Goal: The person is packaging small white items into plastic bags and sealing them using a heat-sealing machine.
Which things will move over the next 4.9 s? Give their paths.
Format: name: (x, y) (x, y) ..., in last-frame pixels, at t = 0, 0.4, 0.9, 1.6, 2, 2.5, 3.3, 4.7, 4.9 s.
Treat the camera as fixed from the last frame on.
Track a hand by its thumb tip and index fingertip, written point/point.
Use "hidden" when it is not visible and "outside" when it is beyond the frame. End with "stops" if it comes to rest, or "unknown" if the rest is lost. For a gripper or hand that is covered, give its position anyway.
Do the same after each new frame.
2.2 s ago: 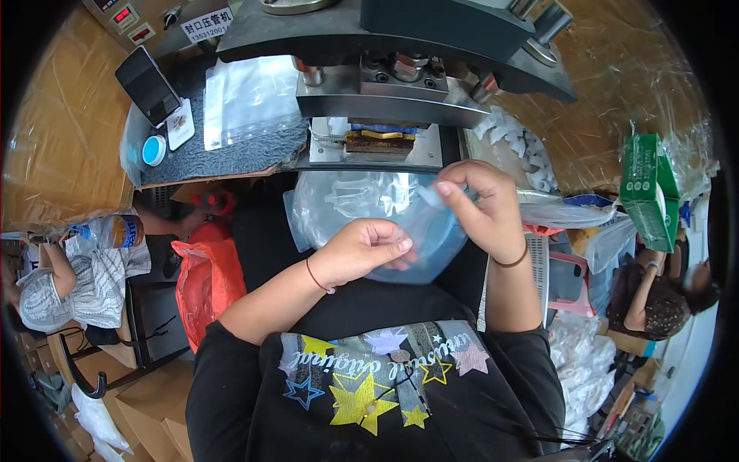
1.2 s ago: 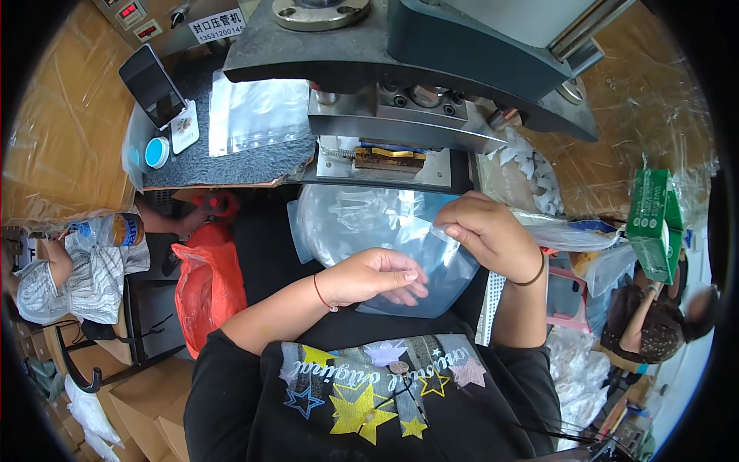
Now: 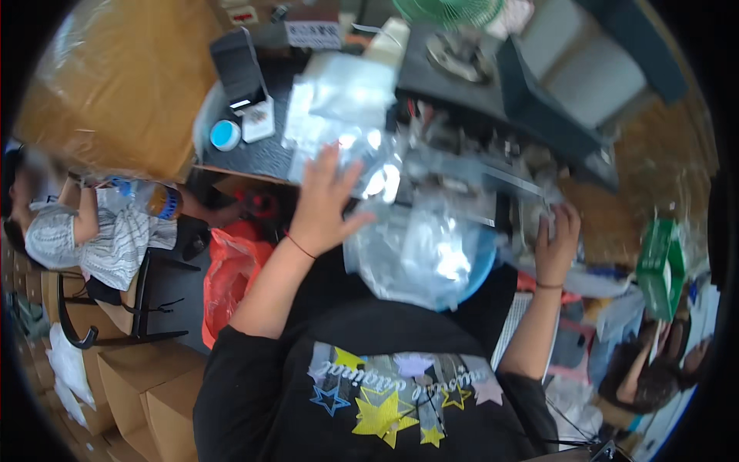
large clear bag of finished pouches: (406, 260) (403, 259) (416, 260) (426, 254) stops
clear plastic pouch: (346, 162) (343, 154) (343, 154) (342, 200) (411, 239) (453, 295) (444, 234) hidden hidden
small white plastic spout: hidden hidden hidden hidden (480, 245) (486, 259) hidden hidden hidden
left hand: (363, 212)/(358, 165) (339, 240)/(341, 226) (344, 245)/(336, 244) (354, 235)/(358, 201) (402, 243)/(400, 238) (448, 288)/(456, 292) (415, 199)/(417, 191) (447, 285)/(449, 293) (447, 291)/(453, 299)
right hand: (549, 222)/(553, 210) (416, 283)/(413, 262) (425, 295)/(424, 286) (539, 232)/(543, 223) (487, 246)/(486, 238) (490, 253)/(490, 251) (541, 222)/(550, 208) (494, 240)/(495, 236) (498, 249)/(496, 238)

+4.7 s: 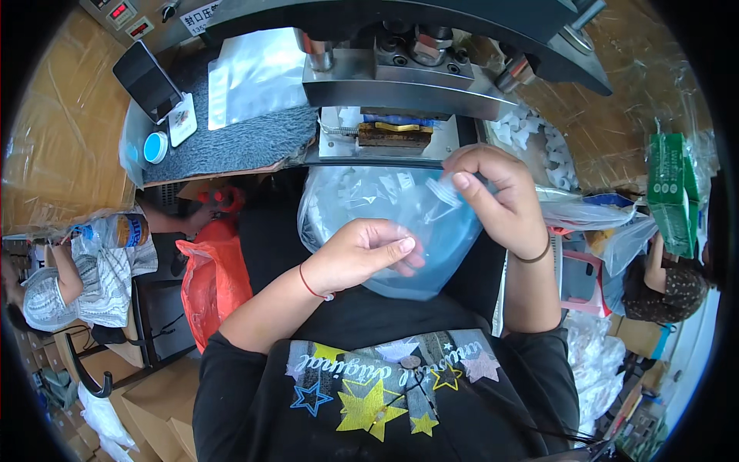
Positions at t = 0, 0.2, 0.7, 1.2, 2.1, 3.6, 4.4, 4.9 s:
clear plastic pouch: (425, 245) (430, 255) (401, 193) (398, 192) hidden hidden hidden hidden
clear plastic pouch: hidden hidden hidden (271, 155) (419, 232) hidden hidden hidden
clear plastic pouch: hidden hidden hidden hidden hidden (390, 217) (407, 188) (402, 190)
small white plastic spout: hidden hidden hidden (526, 161) (445, 185) hidden hidden hidden
left hand: (412, 245)/(420, 252) (414, 251)/(426, 258) (377, 178)/(382, 163) (291, 172)/(293, 158) (413, 245)/(420, 248) (368, 213)/(366, 214) (381, 181)/(389, 170) (296, 169)/(301, 150)
right hand: (455, 180)/(457, 176) (465, 191)/(461, 178) (510, 154)/(510, 138) (521, 167)/(527, 152) (455, 184)/(452, 179) (433, 176)/(433, 164) (504, 143)/(508, 125) (523, 162)/(527, 145)

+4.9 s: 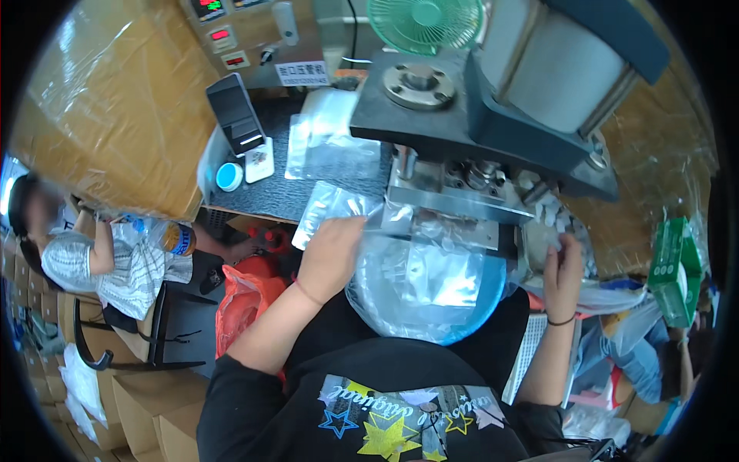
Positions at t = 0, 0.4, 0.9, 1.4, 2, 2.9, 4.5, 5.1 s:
clear plastic pouch: (344, 219) (435, 288) (442, 294) (451, 254) hidden hidden hidden hidden
clear plastic pouch: hidden hidden hidden (349, 153) (417, 286) (442, 264) hidden hidden
clear plastic pouch: hidden hidden hidden hidden hidden (338, 149) (460, 304) (454, 308)
small white plastic spout: (554, 243) (462, 253) (463, 243) hidden hidden hidden hidden hidden
left hand: (358, 235)/(366, 219) (424, 287)/(423, 290) (438, 296)/(447, 287) (366, 174)/(360, 146) (395, 282)/(393, 284) (435, 258)/(441, 250) (443, 319)/(447, 321) (441, 314)/(442, 319)
right hand: (549, 251)/(554, 236) (468, 264)/(473, 254) (537, 236)/(539, 219) (552, 234)/(549, 223) (476, 276)/(484, 263) (538, 238)/(538, 224) (497, 266)/(497, 262) (488, 280)/(491, 274)

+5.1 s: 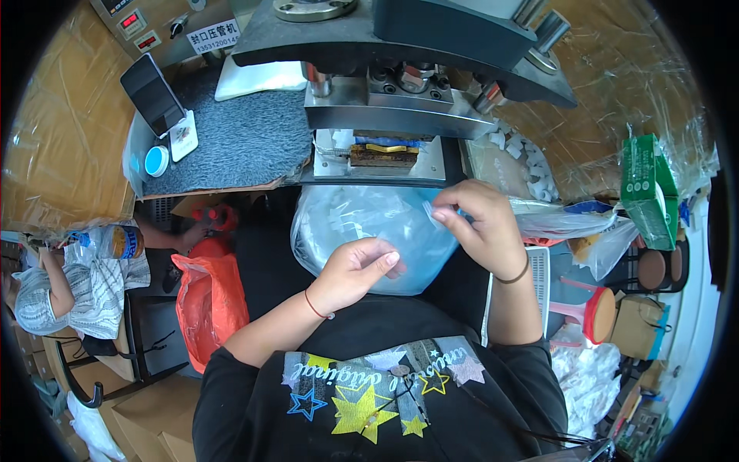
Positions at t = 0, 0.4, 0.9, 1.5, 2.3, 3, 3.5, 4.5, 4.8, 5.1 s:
blue plastic basin: (376, 233) (376, 233) (376, 233) (384, 222) (392, 232) stops
large clear bag of finished pouches: (350, 222) (350, 222) (350, 222) (363, 236) (384, 246) (395, 245) (388, 238) (381, 231) (378, 223) (357, 229)
clear plastic pouch: (410, 248) (397, 253) (393, 204) (396, 156) hidden hidden hidden hidden hidden hidden
small white plastic spout: (436, 214) (408, 194) hidden hidden hidden hidden hidden hidden hidden hidden
left hand: (395, 256)/(398, 263) (392, 258)/(400, 253) (374, 200)/(381, 194) (315, 239)/(304, 239) (327, 252)/(319, 255) (369, 296)/(372, 272) (372, 253)/(372, 242) (353, 250)/(354, 240) (360, 256)/(351, 253) (361, 248)/(369, 252)
right hand: (439, 212)/(441, 205) (469, 197)/(465, 186) (443, 252)/(446, 248) (465, 194)/(452, 195) (487, 252)/(495, 249) (453, 212)/(452, 214) (371, 256)/(372, 250) (352, 249)/(347, 257) (368, 224)/(367, 234) (383, 235)/(383, 234)

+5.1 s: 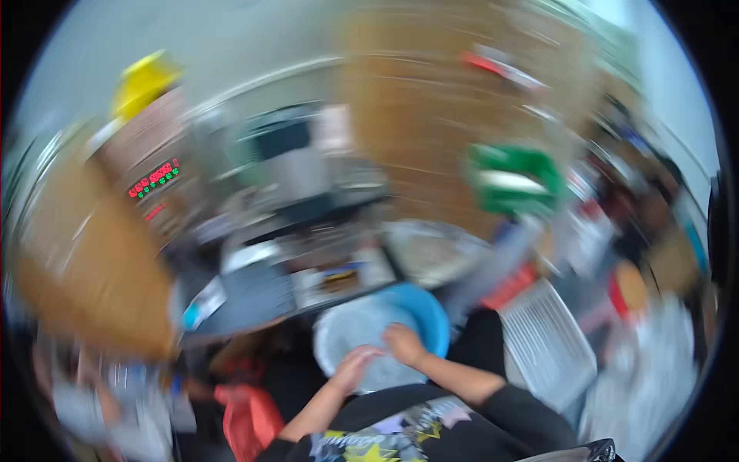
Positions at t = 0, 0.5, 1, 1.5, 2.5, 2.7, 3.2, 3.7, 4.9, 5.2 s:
blue plastic basin: (385, 335) (385, 335) (385, 335) (385, 335) (391, 338) (361, 324) (386, 315) (392, 312) (385, 318) (391, 333)
large clear bag of finished pouches: (364, 341) (373, 335) (370, 338) (369, 335) (407, 337) (477, 346) (643, 409) outside hidden hidden
left hand: (372, 354)/(380, 356) (392, 354)/(393, 352) (391, 352)/(390, 352) (385, 351)/(386, 348) (326, 346)/(333, 347) (332, 332)/(337, 335) (350, 300)/(352, 304) (370, 311)/(371, 314) (315, 324)/(314, 327) (327, 359)/(317, 354)
right hand: (388, 341)/(389, 341) (399, 340)/(400, 339) (393, 344)/(388, 345) (398, 346)/(396, 343) (430, 367)/(432, 356) (510, 327)/(516, 322) (669, 389)/(673, 393) unknown

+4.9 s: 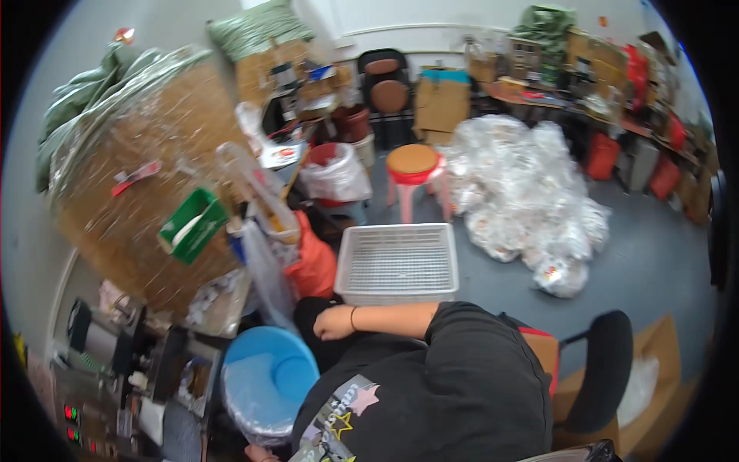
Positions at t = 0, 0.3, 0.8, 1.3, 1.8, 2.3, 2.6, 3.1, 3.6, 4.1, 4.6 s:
large empty clear plastic bag: (254, 395) (254, 395) (247, 422) (240, 425) (235, 433) (256, 440) (248, 442) (251, 437) (244, 421) (270, 392) (273, 387)
left hand: (250, 433)/(252, 435) (269, 442)/(261, 446) (265, 431)/(273, 427) (258, 444)/(287, 436) (259, 420)/(265, 416) (274, 403)/(280, 408) (260, 407)/(268, 404) (271, 401)/(274, 402) (255, 439)/(251, 441) (268, 447)/(262, 437) (241, 417)/(237, 420)
right hand: (325, 338)/(322, 336) (268, 426)/(275, 426) (255, 394)/(261, 399) (249, 379)/(251, 384) (251, 397)/(252, 394) (266, 401)/(271, 398) (263, 407)/(266, 401) (273, 400)/(269, 396) (258, 357)/(255, 351) (294, 298)/(293, 300) (304, 329)/(301, 323)

